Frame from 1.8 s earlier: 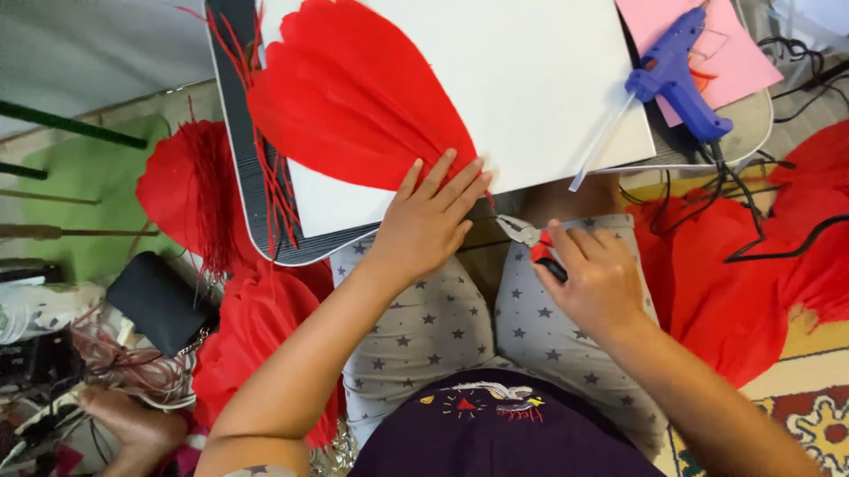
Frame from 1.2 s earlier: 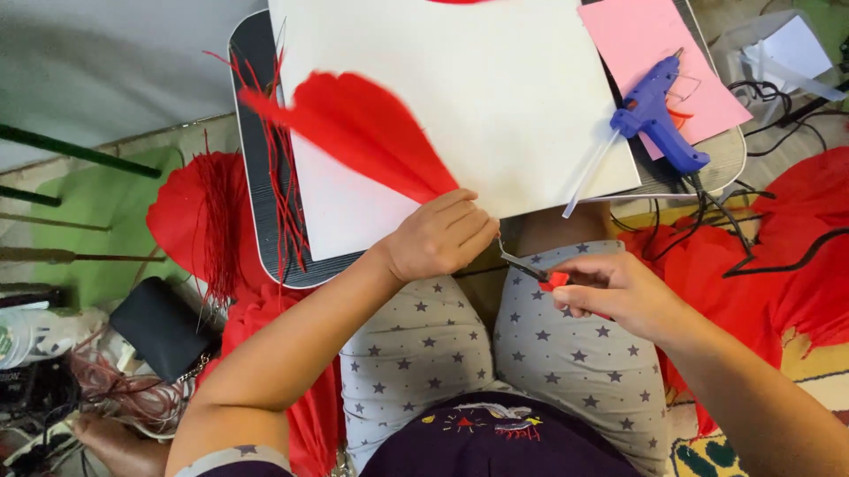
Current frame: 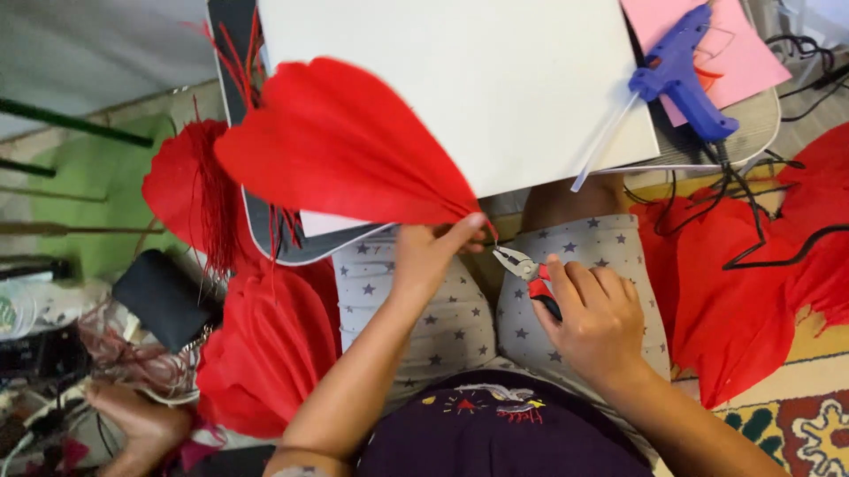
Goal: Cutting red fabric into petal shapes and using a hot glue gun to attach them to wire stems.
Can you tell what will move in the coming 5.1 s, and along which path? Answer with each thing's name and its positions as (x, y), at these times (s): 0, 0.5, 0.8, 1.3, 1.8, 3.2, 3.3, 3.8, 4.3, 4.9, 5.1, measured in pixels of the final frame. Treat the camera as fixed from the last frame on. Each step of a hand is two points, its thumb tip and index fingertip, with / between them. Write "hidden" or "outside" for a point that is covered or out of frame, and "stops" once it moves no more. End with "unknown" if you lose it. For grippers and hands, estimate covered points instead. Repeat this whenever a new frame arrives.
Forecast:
pleated red fabric petal with wire stem: (345, 146) (335, 126) (348, 116) (398, 115) (395, 112) (351, 115) (347, 111) (351, 118) (350, 114) (347, 112) (345, 108)
red and black pliers: (535, 278) (536, 281) (553, 276) (519, 288) (513, 285) (521, 281) (531, 296) (509, 47) (503, 60) stops
left hand: (482, 221)/(476, 226) (487, 218)/(482, 214) (483, 212)/(478, 206) (473, 228)/(484, 218) (469, 226)/(479, 212) (470, 205)/(462, 191) (456, 207)/(462, 192) (423, 243)/(415, 253) (458, 198)/(426, 135) (458, 198)/(424, 134) (472, 223)/(425, 128)
right hand: (542, 281)/(552, 257) (536, 283)/(560, 291) (546, 294)/(568, 294) (524, 310)/(543, 308) (514, 306)/(530, 306) (517, 291)/(536, 299) (533, 323)/(546, 310) (506, 66)/(529, 51) (485, 248)/(481, 248) (476, 243)/(479, 270) (488, 254)/(481, 275)

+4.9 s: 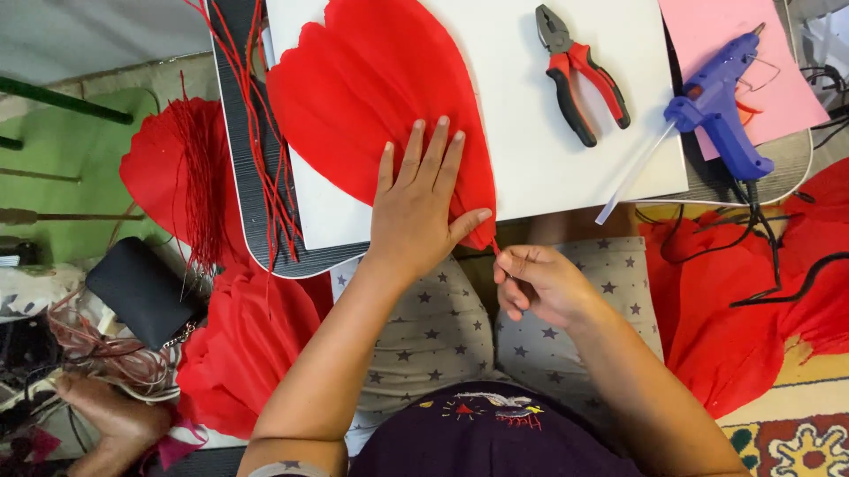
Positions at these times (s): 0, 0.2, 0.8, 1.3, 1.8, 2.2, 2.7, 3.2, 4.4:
pleated red fabric petal with wire stem: (382, 103) (380, 99) (390, 108) (390, 117) (369, 132) (257, 147) (241, 366) (264, 367) hidden
left hand: (490, 207)/(460, 134) (503, 234)/(462, 129) (453, 213)/(439, 134) (373, 219)/(372, 207) (443, 225)/(433, 154) (395, 280)/(363, 236) (261, 442)/(263, 429) (242, 342)/(194, 313) (367, 312)/(363, 290)
right hand: (500, 253)/(500, 281) (511, 265)/(501, 286) (505, 257)/(481, 254) (482, 255)/(468, 249) (481, 271)/(466, 254) (408, 323)/(392, 294) (445, 305)/(425, 287) (519, 146)/(542, 79) outside

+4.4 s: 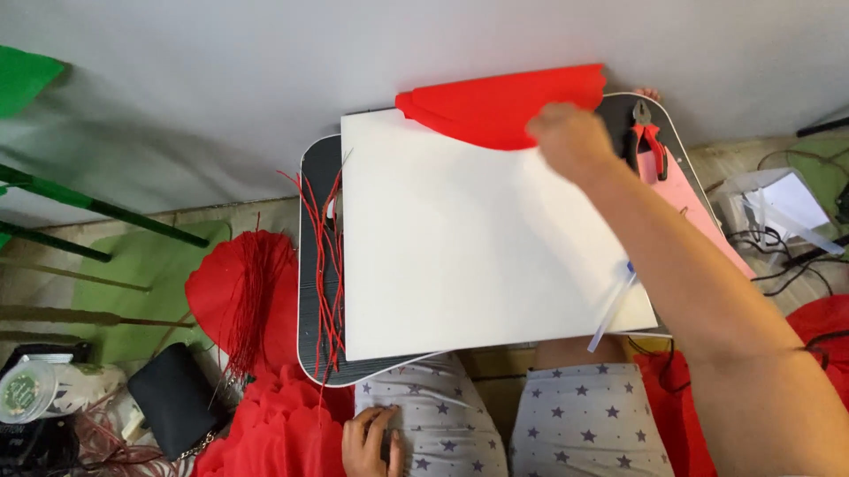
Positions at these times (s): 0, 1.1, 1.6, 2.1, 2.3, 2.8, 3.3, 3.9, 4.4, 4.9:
flat red fabric petal: (504, 109) (524, 303) (402, 229) (420, 239) (446, 227) (449, 215) stops
red wrapped wire stem: hidden hidden hidden hidden hidden hidden (298, 259) (293, 253) (265, 272) (463, 402)
left hand: (397, 435)/(394, 412) (419, 452)/(387, 419) (408, 303)/(360, 264) (424, 317)/(403, 278) (377, 310)/(339, 269) (307, 272)/(293, 278) (299, 281)/(300, 284) (293, 280)/(298, 283) (266, 290)/(274, 294) (428, 460)/(427, 458)
right hand: (550, 140)/(544, 135) (539, 260)/(536, 267) (444, 184)/(443, 143) (465, 322)/(476, 269) (460, 326)/(479, 282) (520, 322)/(535, 314) (490, 330)/(493, 325) (483, 333)/(485, 332) (483, 336)/(485, 334) (529, 329)/(508, 340)

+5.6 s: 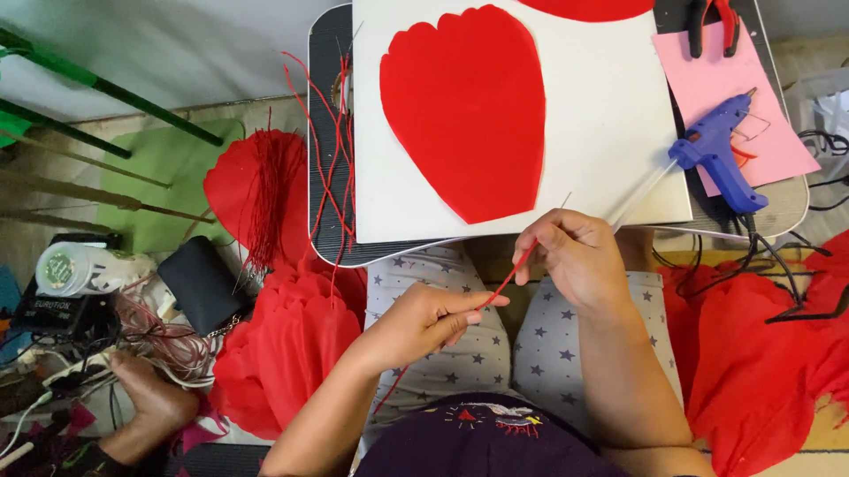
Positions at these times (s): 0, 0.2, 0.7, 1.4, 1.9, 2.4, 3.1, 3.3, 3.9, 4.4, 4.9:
red wrapped wire stem: (488, 302) (481, 292) (490, 294) (493, 273) (529, 255) (531, 269) (520, 253) (535, 245) (540, 247) (534, 232) (556, 210)
left hand: (475, 313)/(497, 295) (470, 306)/(490, 284) (487, 303)/(509, 292) (478, 291)/(496, 283) (483, 291)/(499, 291) (492, 316)/(501, 303) (492, 284)/(500, 275) (494, 283)/(502, 279) (494, 310)/(504, 305) (495, 307)/(504, 301) (492, 310)/(499, 306)
right hand: (546, 223)/(530, 240) (548, 220)/(524, 234) (537, 230)/(525, 250) (567, 209)/(547, 207) (563, 214)/(548, 220) (561, 225)/(545, 239) (512, 255)/(508, 258) (522, 249)/(514, 256) (570, 215)/(544, 229) (517, 249)/(510, 263) (538, 229)/(530, 243)

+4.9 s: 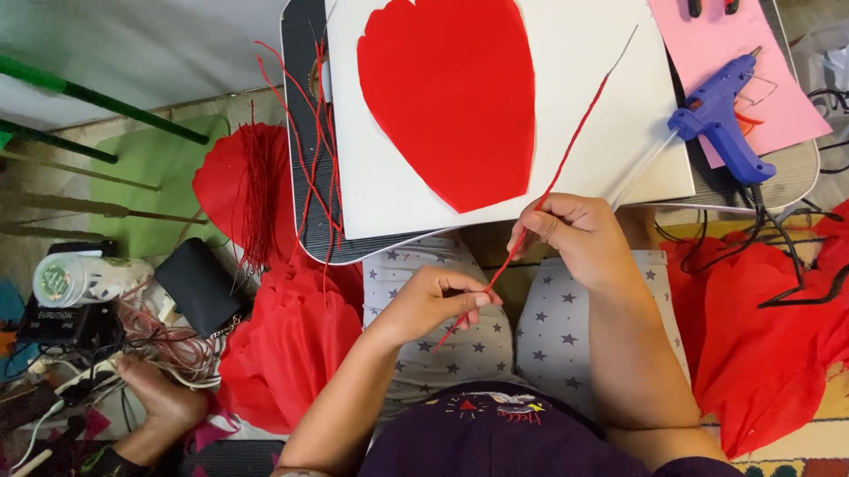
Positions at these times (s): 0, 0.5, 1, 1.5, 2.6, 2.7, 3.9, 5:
red wrapped wire stem: (547, 193) (543, 181) (549, 176) (592, 156) (602, 150) (614, 144) (623, 154) (545, 202)
left hand: (485, 301)/(493, 296) (473, 277)/(490, 276) (482, 301)/(499, 270) (473, 306)/(492, 292) (482, 272)/(493, 260) (483, 270)/(490, 256) (479, 278)/(499, 283) (485, 289)/(509, 278)
right hand: (528, 214)/(521, 230) (512, 229)/(503, 235) (525, 223)/(517, 231) (563, 201)/(549, 204) (545, 214)/(529, 218) (544, 212)/(529, 215) (538, 223)/(523, 232) (532, 213)/(518, 230)

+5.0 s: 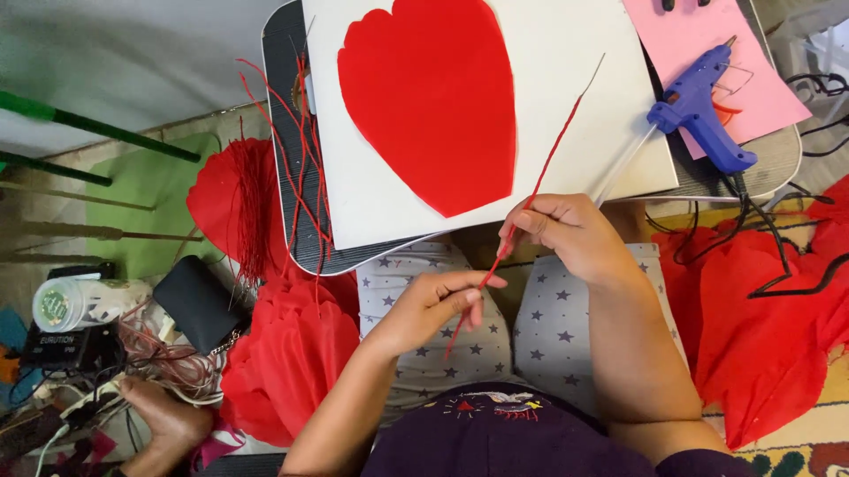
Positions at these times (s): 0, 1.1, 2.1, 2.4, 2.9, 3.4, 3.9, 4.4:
red wrapped wire stem: (531, 201) (531, 208) (522, 234) (512, 237) (507, 252) (491, 235) (435, 162) (436, 136)
left hand: (475, 291)/(499, 279) (475, 299)/(490, 290) (466, 297)/(477, 288) (456, 291)/(463, 287) (475, 293)/(492, 295) (396, 239)/(415, 232) (414, 158)/(392, 116) (378, 50)/(377, 28)
right hand: (518, 213)/(505, 231) (515, 223)/(507, 231) (569, 184)/(547, 192) (574, 185)/(557, 194) (561, 196)/(546, 203) (610, 222)/(586, 201) (480, 251)/(471, 233) (466, 224)/(468, 207)

